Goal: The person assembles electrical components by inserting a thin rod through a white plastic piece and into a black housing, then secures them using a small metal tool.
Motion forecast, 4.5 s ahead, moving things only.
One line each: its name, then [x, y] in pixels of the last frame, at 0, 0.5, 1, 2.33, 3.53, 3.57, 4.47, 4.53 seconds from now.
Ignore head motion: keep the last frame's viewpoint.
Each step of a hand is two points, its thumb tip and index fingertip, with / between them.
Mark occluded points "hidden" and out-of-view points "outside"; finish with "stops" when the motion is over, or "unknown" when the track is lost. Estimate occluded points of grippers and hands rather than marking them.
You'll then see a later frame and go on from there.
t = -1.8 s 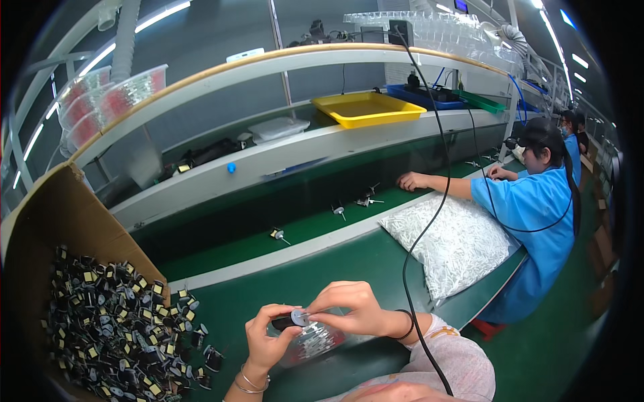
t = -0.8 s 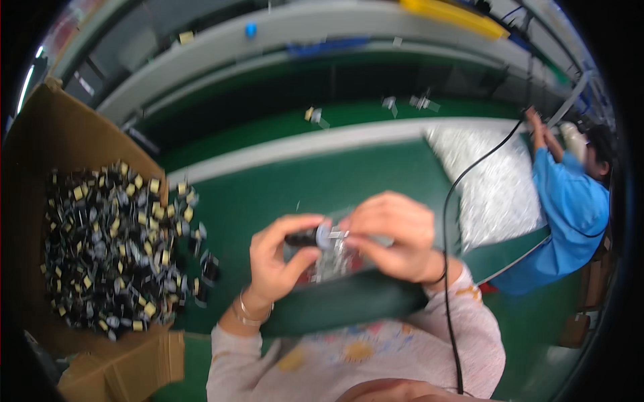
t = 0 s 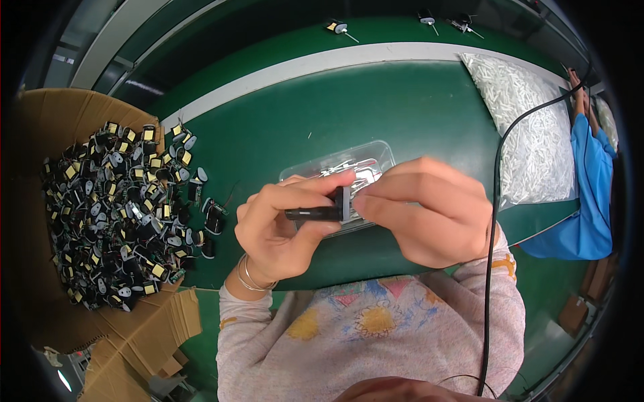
black housing with gray cap: [324, 208] [310, 191] [292, 148] [379, 27] stops
thin white rod with red wires: [355, 204] [341, 165] [328, 132] [401, 35] stops
black housing with gray cap: hidden hidden hidden [223, 156] [298, 221] [300, 220] [323, 196] [322, 193]
thin white rod with red wires: hidden hidden hidden hidden [378, 153] [379, 151] [424, 205] [420, 218]
left hand: [339, 213]/[320, 199] [330, 197]/[302, 176] [296, 150]/[285, 133] [259, 140]/[255, 116] [350, 237]/[353, 191] [350, 239]/[352, 191] [352, 198]/[340, 170] [349, 196]/[339, 169]
right hand: [385, 216]/[371, 195] [367, 184]/[352, 174] [331, 123]/[323, 118] [361, 175]/[358, 174] [363, 163]/[362, 145] [364, 160]/[364, 143] [394, 201]/[419, 183] [390, 208]/[414, 191]

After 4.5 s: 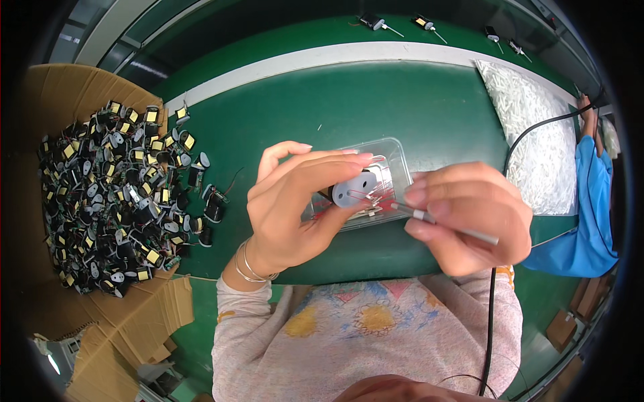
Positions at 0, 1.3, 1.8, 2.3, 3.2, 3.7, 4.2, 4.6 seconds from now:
black housing with gray cap: [350, 190] [379, 204] [356, 225] [271, 82] [335, 16] stops
thin white rod with red wires: [439, 222] [372, 191] [359, 181] [320, 62] hidden hidden [325, 6] [325, 6]
black housing with gray cap: hidden hidden hidden hidden [193, 134] [248, 132] [298, 165] [303, 151]
thin white rod with red wires: hidden hidden hidden hidden hidden hidden [409, 125] [344, 148]
left hand: [362, 193]/[357, 165] [350, 198]/[332, 186] [350, 191]/[329, 179] [251, 114]/[229, 98] [175, 120]/[191, 108] [210, 111]/[261, 98] [330, 198]/[291, 130] [330, 174]/[299, 120]
right hand: [408, 210]/[437, 195] [399, 194]/[387, 187] [380, 175]/[375, 172] [324, 49]/[315, 48] [369, 170]/[362, 166] [365, 177]/[356, 166] [400, 138]/[389, 130] [340, 157]/[333, 153]

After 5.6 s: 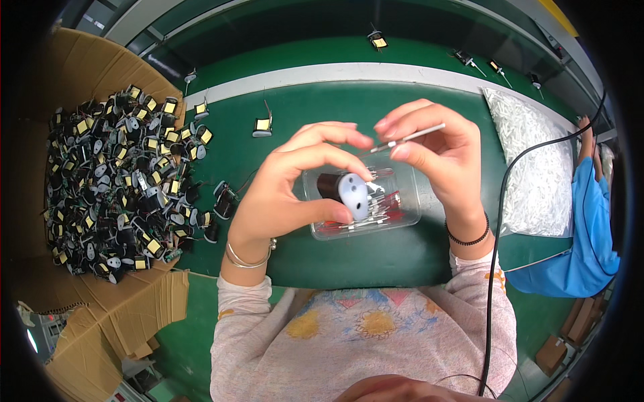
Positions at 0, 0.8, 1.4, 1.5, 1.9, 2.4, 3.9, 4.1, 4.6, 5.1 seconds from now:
black housing with gray cap: [345, 193] [357, 180] [356, 175] [360, 174] [364, 178] [372, 185] [371, 196] [363, 183] [357, 178] [337, 135]
thin white rod with red wires: [402, 140] [390, 151] [487, 130] [480, 170] [449, 187] [442, 178] [417, 205] [391, 185] [379, 174] [371, 125]
left hand: [355, 227]/[359, 174] [367, 198]/[371, 161] [372, 194]/[372, 152] [378, 194]/[366, 152] [379, 196]/[358, 156] [379, 200]/[360, 164] [367, 198]/[355, 171] [369, 194]/[349, 169] [356, 187]/[342, 171] [342, 140]/[330, 124]
right hand: [392, 147]/[392, 130] [388, 150]/[393, 141] [476, 133]/[493, 117] [458, 171]/[488, 149] [423, 191]/[448, 171] [420, 184]/[442, 164] [391, 204]/[398, 190] [395, 193]/[400, 177] [397, 180]/[387, 164] [376, 122]/[361, 113]

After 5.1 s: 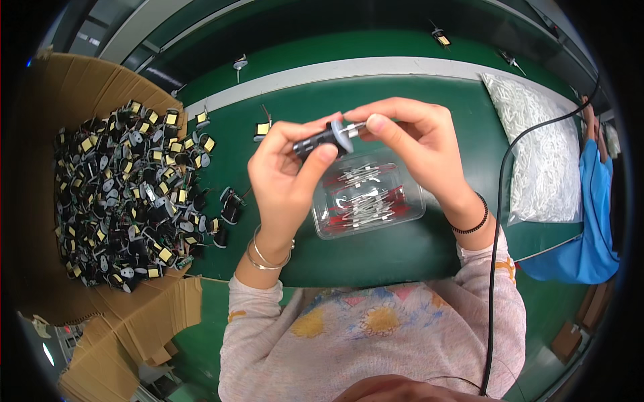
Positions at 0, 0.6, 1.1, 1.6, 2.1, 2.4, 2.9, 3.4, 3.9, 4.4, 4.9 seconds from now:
black housing with gray cap: [326, 140] [349, 36] stops
thin white rod with red wires: [358, 127] [369, 37] stops
black housing with gray cap: [263, 131] [263, 131] [287, 106] [297, 134] [346, 200] [349, 210] [358, 220] [360, 185] [364, 191] [359, 189] [355, 188]
thin white rod with red wires: hidden hidden hidden hidden [381, 159] [383, 184] [404, 172] [452, 152] [435, 163] [426, 221] [413, 231]
left hand: [332, 144]/[320, 129] [259, 142]/[254, 125] [293, 112]/[276, 94] [318, 151]/[299, 119] [352, 224]/[349, 180] [354, 239]/[357, 190] [356, 245]/[371, 203] [373, 205]/[371, 166] [379, 195]/[364, 164] [375, 190]/[359, 163] [370, 185]/[353, 162]
right hand: [365, 122]/[350, 114] [369, 28]/[375, 26] [373, 181]/[364, 177] [373, 188]/[368, 179] [397, 161]/[397, 153] [394, 184]/[390, 168] [392, 182]/[390, 169] [438, 162]/[448, 147] [423, 175]/[437, 147] [407, 224]/[434, 196] [398, 229]/[422, 201]

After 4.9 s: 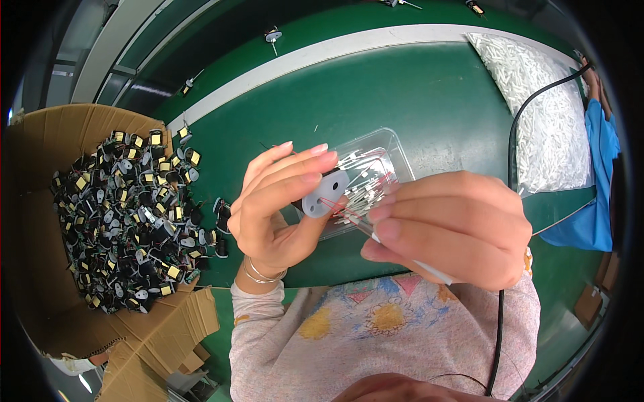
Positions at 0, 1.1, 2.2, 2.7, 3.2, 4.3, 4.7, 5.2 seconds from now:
black housing with gray cap: [323, 195] [325, 193] [321, 198] [325, 197] [320, 194] [298, 45] [311, 22] [311, 22]
thin white rod with red wires: [387, 243] [385, 233] [372, 232] [357, 192] [346, 186] [314, 36] [332, 21] [332, 21]
black housing with gray cap: [221, 215] [221, 215] [221, 215] [221, 215] [221, 215] [221, 215] [213, 198] [202, 177]
left hand: [345, 186]/[311, 169] [339, 182]/[316, 170] [339, 188]/[309, 176] [357, 208]/[311, 166] [332, 198]/[316, 187] [247, 159]/[225, 145] [233, 188]/[213, 195] [225, 163]/[214, 151]
right hand: [374, 237]/[390, 212] [379, 221]/[385, 203] [373, 239]/[389, 221] [372, 195]/[369, 180] [386, 188]/[359, 172] [314, 34]/[306, 37] [333, 19]/[333, 9] [364, 171]/[355, 166]

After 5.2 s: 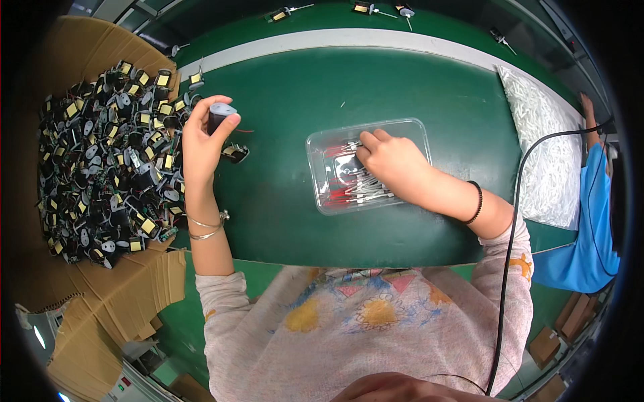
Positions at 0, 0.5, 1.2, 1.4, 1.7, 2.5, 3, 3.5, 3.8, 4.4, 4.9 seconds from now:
black housing with gray cap: [221, 118] [312, 99] [366, 159] [370, 161] [376, 159] [373, 151] [364, 150] stops
thin white rod with red wires: hidden [422, 90] [424, 111] [431, 116] [494, 109] [459, 182] [435, 203] [429, 200] [439, 191] [433, 190] [429, 193]
left hand: [243, 114]/[233, 99] [332, 115]/[322, 66] [383, 200]/[390, 146] [386, 202]/[393, 147] [394, 190]/[396, 138] [398, 161]/[388, 121] [390, 156]/[377, 120] [387, 156]/[374, 122] [383, 151]/[374, 121] stops
right hand: [378, 159]/[371, 152] [418, 87]/[407, 78] [422, 115]/[420, 104] [426, 120]/[425, 107] [483, 115]/[496, 92] [440, 176]/[468, 159] [420, 190]/[445, 178] [419, 188]/[447, 181] [422, 187]/[448, 172] [421, 183]/[443, 167] [419, 188]/[442, 169]

